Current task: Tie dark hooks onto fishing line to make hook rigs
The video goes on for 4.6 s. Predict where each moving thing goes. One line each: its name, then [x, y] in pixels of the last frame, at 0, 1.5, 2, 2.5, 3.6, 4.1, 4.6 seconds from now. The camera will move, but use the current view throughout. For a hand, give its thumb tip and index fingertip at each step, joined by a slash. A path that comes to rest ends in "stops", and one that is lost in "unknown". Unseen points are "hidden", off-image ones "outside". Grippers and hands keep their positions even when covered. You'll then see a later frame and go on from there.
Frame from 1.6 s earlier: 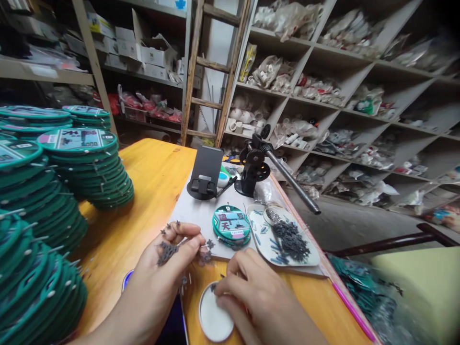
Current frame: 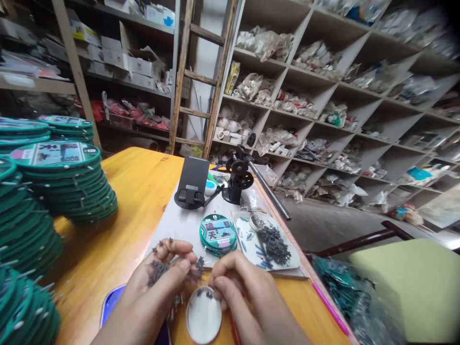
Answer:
bunch of dark hooks on short lines: [164, 274] hidden hidden hidden [171, 296] [172, 299] [169, 292]
right hand: [222, 278]/[213, 287] [222, 285]/[211, 294] [217, 272]/[215, 269] [214, 285]/[211, 283] [209, 289]/[214, 287] unknown

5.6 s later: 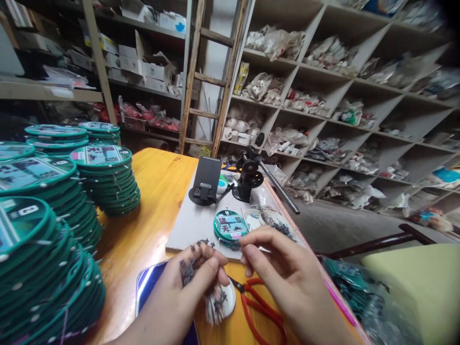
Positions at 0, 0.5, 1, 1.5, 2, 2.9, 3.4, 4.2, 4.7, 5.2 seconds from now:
bunch of dark hooks on short lines: [200, 281] [190, 266] [200, 279] [202, 282] [206, 288] [196, 274] stops
left hand: [221, 252]/[225, 264] [217, 241]/[218, 247] [228, 256]/[228, 268] [222, 268]/[224, 277] [228, 272]/[230, 279] [238, 260]/[223, 284] [231, 265]/[218, 279] [228, 261]/[215, 275] [228, 265]/[217, 274] [229, 267]/[217, 278]

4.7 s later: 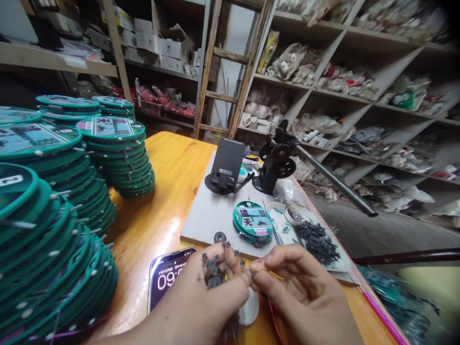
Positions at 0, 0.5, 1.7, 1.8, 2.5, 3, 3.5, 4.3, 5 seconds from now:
bunch of dark hooks on short lines: [215, 273] [215, 273] [215, 274] [215, 274] [216, 273] [217, 273] [217, 277] stops
left hand: [256, 269]/[239, 275] [258, 272]/[240, 279] [257, 286]/[246, 278] [257, 287]/[245, 280] [257, 266]/[241, 277] [261, 267]/[241, 281] [258, 273]/[241, 281] [258, 275]/[244, 286] [260, 277]/[244, 285]
right hand: [255, 271]/[268, 268] [255, 274]/[270, 271] [255, 280]/[270, 280] [255, 280]/[271, 281] [255, 278]/[267, 278] [255, 271]/[269, 271] [252, 278]/[265, 282] [255, 272]/[268, 271] [254, 275]/[264, 265]

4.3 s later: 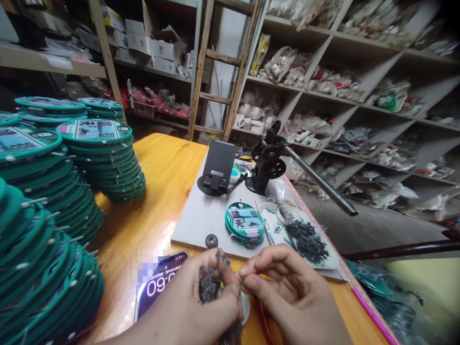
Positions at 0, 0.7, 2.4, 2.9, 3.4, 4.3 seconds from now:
bunch of dark hooks on short lines: [210, 285] [209, 283] [206, 279] [207, 282] [208, 282] [206, 275]
left hand: [247, 277]/[234, 289] [250, 279]/[234, 288] [238, 281]/[228, 285] [240, 277]/[229, 289] [244, 281]/[229, 290] [250, 271]/[233, 284]

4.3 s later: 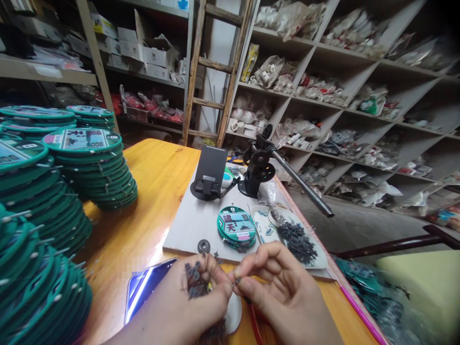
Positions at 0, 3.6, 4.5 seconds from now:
bunch of dark hooks on short lines: [196, 282] [229, 306] [219, 292]
left hand: [239, 275]/[223, 289] [212, 257]/[222, 242] [254, 305]/[238, 278]

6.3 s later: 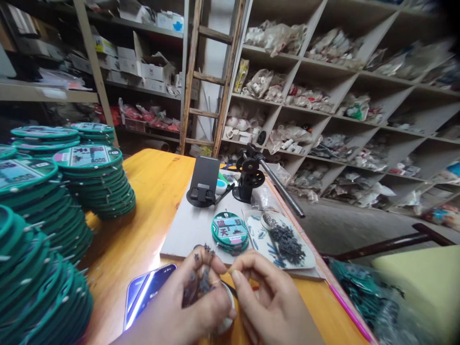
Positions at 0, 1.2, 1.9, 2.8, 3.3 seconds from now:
bunch of dark hooks on short lines: [199, 284] [203, 290] [200, 288] [193, 290] [192, 292]
left hand: [231, 289]/[224, 279] [236, 292]/[222, 295] [237, 276]/[216, 291] [233, 279]/[214, 291] [234, 283]/[214, 293]
right hand: [229, 265]/[230, 282] [236, 281]/[229, 295] [233, 274]/[232, 275] [226, 281]/[229, 279] [222, 279]/[237, 279]

